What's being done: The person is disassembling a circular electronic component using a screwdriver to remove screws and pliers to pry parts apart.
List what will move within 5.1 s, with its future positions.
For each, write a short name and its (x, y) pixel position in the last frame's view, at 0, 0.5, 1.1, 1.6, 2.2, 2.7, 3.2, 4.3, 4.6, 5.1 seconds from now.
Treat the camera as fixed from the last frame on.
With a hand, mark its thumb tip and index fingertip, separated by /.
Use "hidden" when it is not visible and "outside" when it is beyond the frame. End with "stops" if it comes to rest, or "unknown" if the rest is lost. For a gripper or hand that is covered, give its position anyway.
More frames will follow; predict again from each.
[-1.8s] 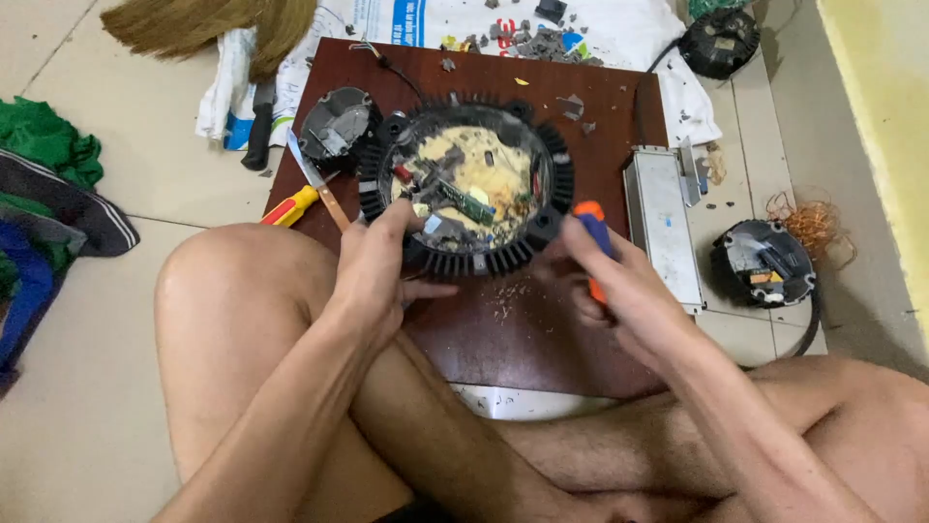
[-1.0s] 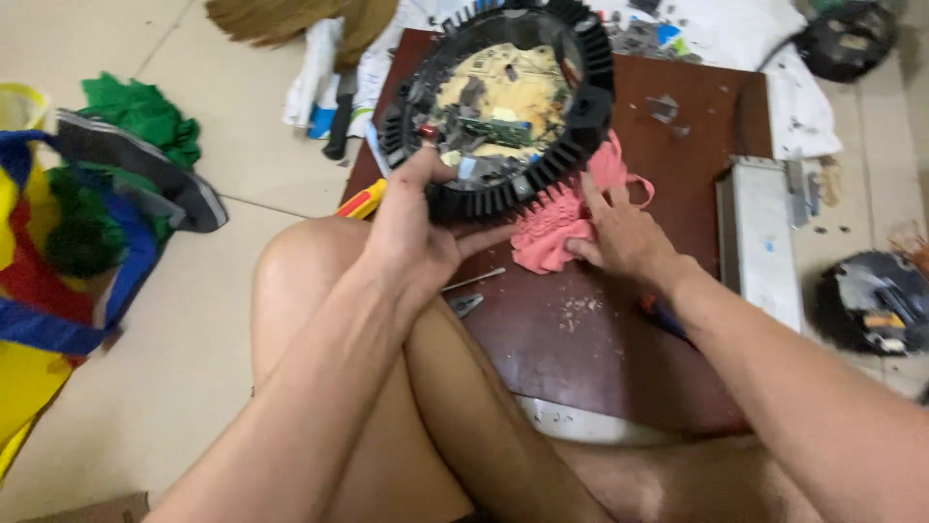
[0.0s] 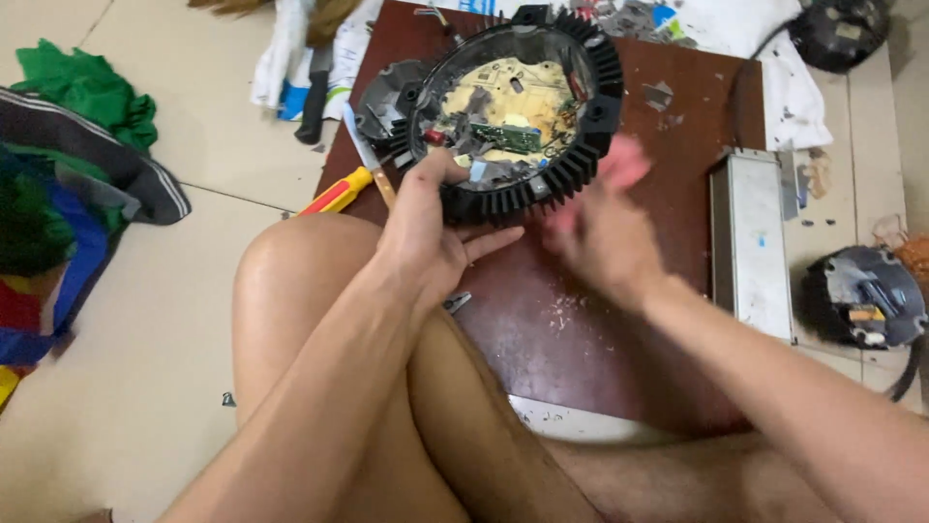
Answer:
round black finned housing with circuit board: (508, 113) (514, 135) (552, 165) (579, 226) (598, 247) (599, 237) (596, 231) (582, 159) (591, 143) (574, 178)
blue and orange screwdriver: (696, 331) (696, 331) (696, 331) (696, 331) (696, 331) (692, 324) (688, 318) (755, 382) stops
pink cloth: (607, 177) (641, 81) (705, 95) (840, 238) (893, 322) stops
left hand: (466, 163)/(470, 174) (462, 182)/(470, 163) (506, 194)/(522, 185) (534, 236)/(542, 236) (559, 260)/(535, 255) (567, 246)/(536, 253) (554, 251)/(530, 256) (546, 193)/(550, 211) (539, 174)/(553, 198) (547, 206)/(531, 215)
right hand: (561, 223)/(567, 225) (676, 127)/(684, 105) (741, 133)/(758, 125) outside (710, 284)/(747, 264) (624, 281)/(656, 247) (662, 334)/(685, 304) (703, 233)/(690, 232) (710, 213)/(700, 234) (595, 295)/(602, 310)

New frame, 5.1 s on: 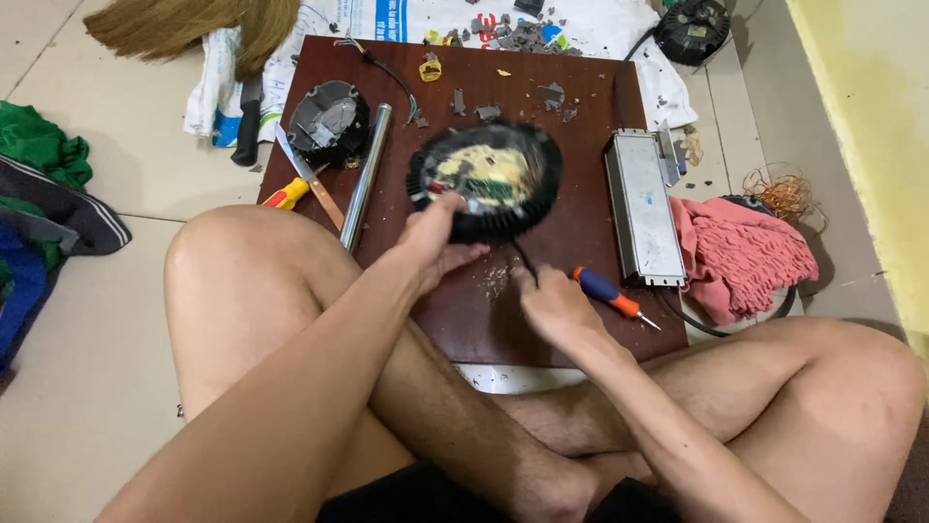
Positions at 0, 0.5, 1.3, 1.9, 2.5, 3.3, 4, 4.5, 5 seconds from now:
round black finned housing with circuit board: (485, 177) (495, 205) (502, 210) (514, 218) (536, 229) stops
long flat-blade screwdriver: (386, 259) (386, 259) (386, 259) (399, 258) (412, 257) (419, 277) (423, 210) (400, 165) (465, 261)
shiny metal tube: (366, 177) (366, 177) (366, 177) (366, 177) (366, 177) (375, 177) (375, 169) (384, 159) (380, 179)
left hand: (465, 203)/(455, 215) (478, 223)/(472, 238) (487, 231)/(483, 253) (420, 268)/(408, 269) (382, 254)/(385, 255) (389, 267)/(393, 274) (401, 222)/(401, 225) (397, 178)/(398, 175) (446, 273)/(451, 276)
right hand: (517, 274)/(529, 289) (566, 249)/(584, 245) (538, 226)/(575, 244) (544, 221)/(590, 209) (596, 217)/(617, 192) (592, 220)/(614, 198) stops

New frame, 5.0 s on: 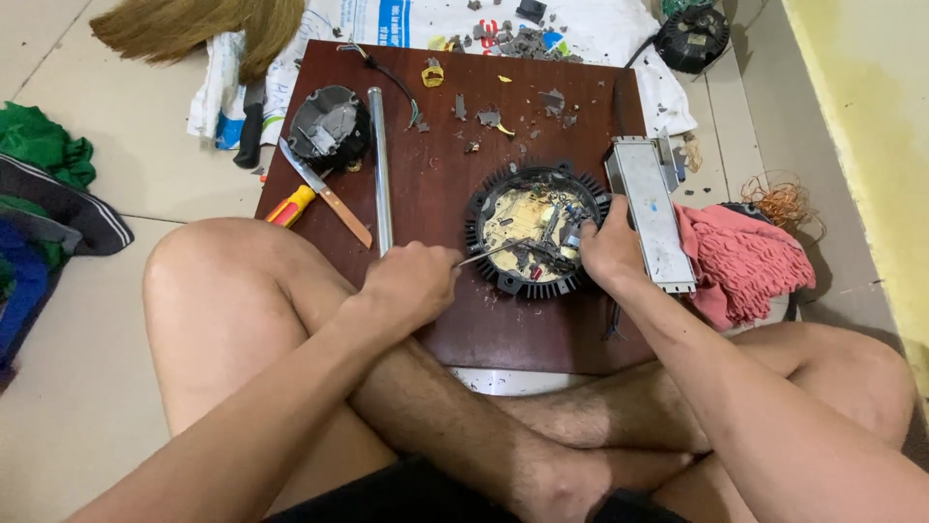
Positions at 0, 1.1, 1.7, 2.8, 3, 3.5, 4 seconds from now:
long flat-blade screwdriver: (467, 260) (502, 259) (503, 284) (526, 282) stops
left hand: (448, 272)/(452, 274) (479, 295)/(495, 283) (492, 319)/(482, 316) (555, 312)/(559, 317) (528, 326)/(528, 327) (529, 337)/(530, 294) (525, 300)/(538, 308)

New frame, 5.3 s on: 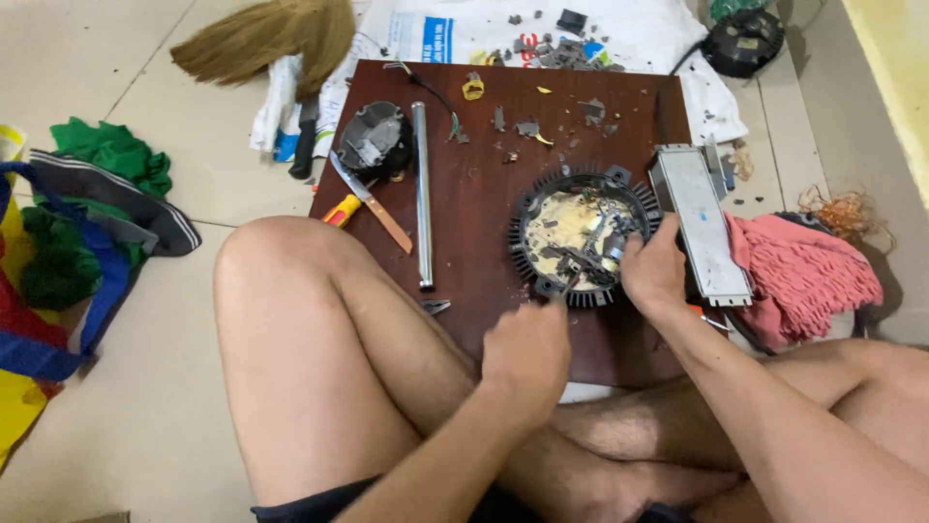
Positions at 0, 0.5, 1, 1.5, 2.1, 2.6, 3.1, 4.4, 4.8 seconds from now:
round black finned housing with circuit board: (584, 237) (590, 231) (589, 232) (586, 233) (585, 223) (565, 236) (572, 256) (597, 265) (608, 271)
long flat-blade screwdriver: (562, 296) (571, 286) hidden hidden (560, 286) (521, 287) (518, 277) hidden (585, 276)
left hand: (544, 333)/(550, 339) (559, 312)/(577, 309) (538, 267)/(542, 275) (575, 301)/(577, 313) (567, 312)/(565, 299) (506, 312)/(515, 313) (496, 309)/(495, 311) (547, 320)/(555, 330) (552, 316)/(555, 325)
right hand: (637, 233)/(659, 220) (637, 235)/(668, 217) (638, 231)/(667, 211) (640, 229)/(669, 212) (629, 238)/(664, 234) (593, 194)/(623, 180) (627, 240)/(672, 223) (631, 262)/(664, 255) (632, 280)/(687, 279)

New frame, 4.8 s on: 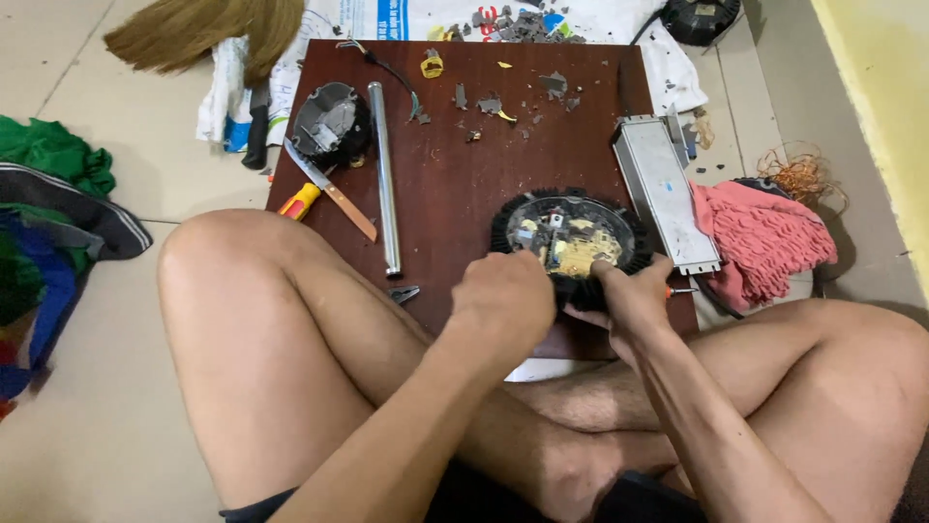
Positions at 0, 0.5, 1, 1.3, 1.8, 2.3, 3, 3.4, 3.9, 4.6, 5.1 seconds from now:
round black finned housing with circuit board: (570, 248) (576, 246) (581, 243) (583, 240) (587, 238) (558, 231) (545, 241) (543, 241) (540, 251) (534, 257) (536, 257)
long flat-blade screwdriver: (546, 254) (540, 258) (553, 241) (540, 254) (551, 249) hidden hidden (481, 264) (477, 270) (470, 279) (484, 273)
left hand: (514, 297)/(518, 306) (532, 304)/(528, 285) (538, 274)/(541, 273) (524, 283)/(535, 262) (534, 285)/(545, 255) (486, 260)/(489, 253) (457, 284)/(457, 259) (457, 268)/(452, 274) (468, 268)/(468, 263) (448, 279)/(453, 286) (443, 291)/(447, 273)
right hand: (593, 256)/(647, 252) (590, 266)/(635, 267) (600, 249)/(644, 261) (600, 265)/(641, 266) (607, 256)/(644, 256) (590, 236)/(619, 206) (568, 210)/(566, 166) (564, 205)/(576, 177) (552, 209)/(559, 180) stops

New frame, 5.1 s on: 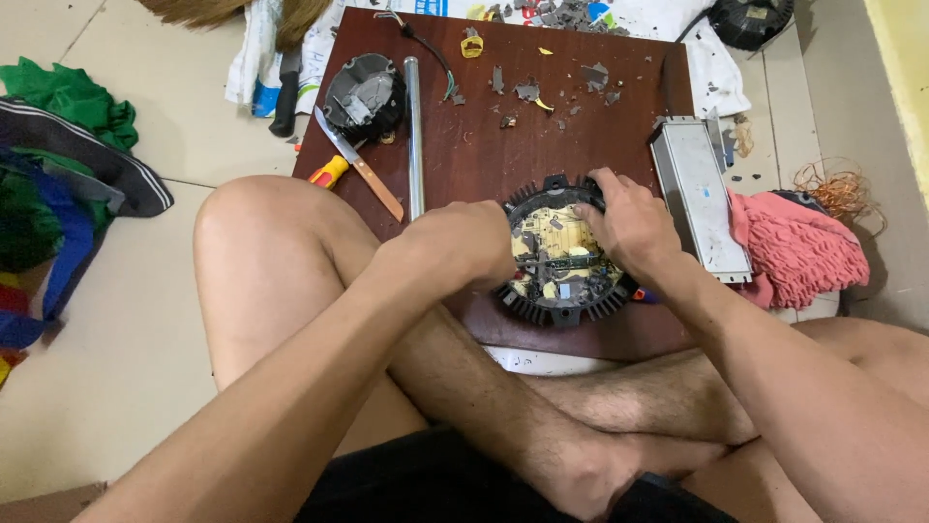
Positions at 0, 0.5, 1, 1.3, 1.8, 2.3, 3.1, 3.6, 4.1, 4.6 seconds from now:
round black finned housing with circuit board: (563, 251) (564, 253) (563, 252) (567, 253) (581, 243) (588, 244) (598, 270) (583, 268) stops
long flat-blade screwdriver: (518, 261) (510, 268) (502, 275) (498, 278) (523, 276) (543, 284) (529, 248) (523, 238) stops
left hand: (476, 276)/(479, 258) (482, 283)/(488, 260) (501, 276)/(501, 275) (482, 285)/(491, 282) (512, 288)/(522, 287) (529, 299)/(540, 297) (515, 259)/(521, 255) (506, 256)/(508, 245) (508, 254)/(509, 244) (514, 261)/(512, 252)
right hand: (584, 208)/(593, 182) (585, 210)/(594, 184) (583, 210)/(597, 184) (588, 210)/(604, 182) (617, 206)/(635, 180) (622, 202)/(640, 179) (621, 235)/(640, 216) (553, 249)/(558, 228) (562, 240)/(565, 238) (603, 153)/(602, 148)

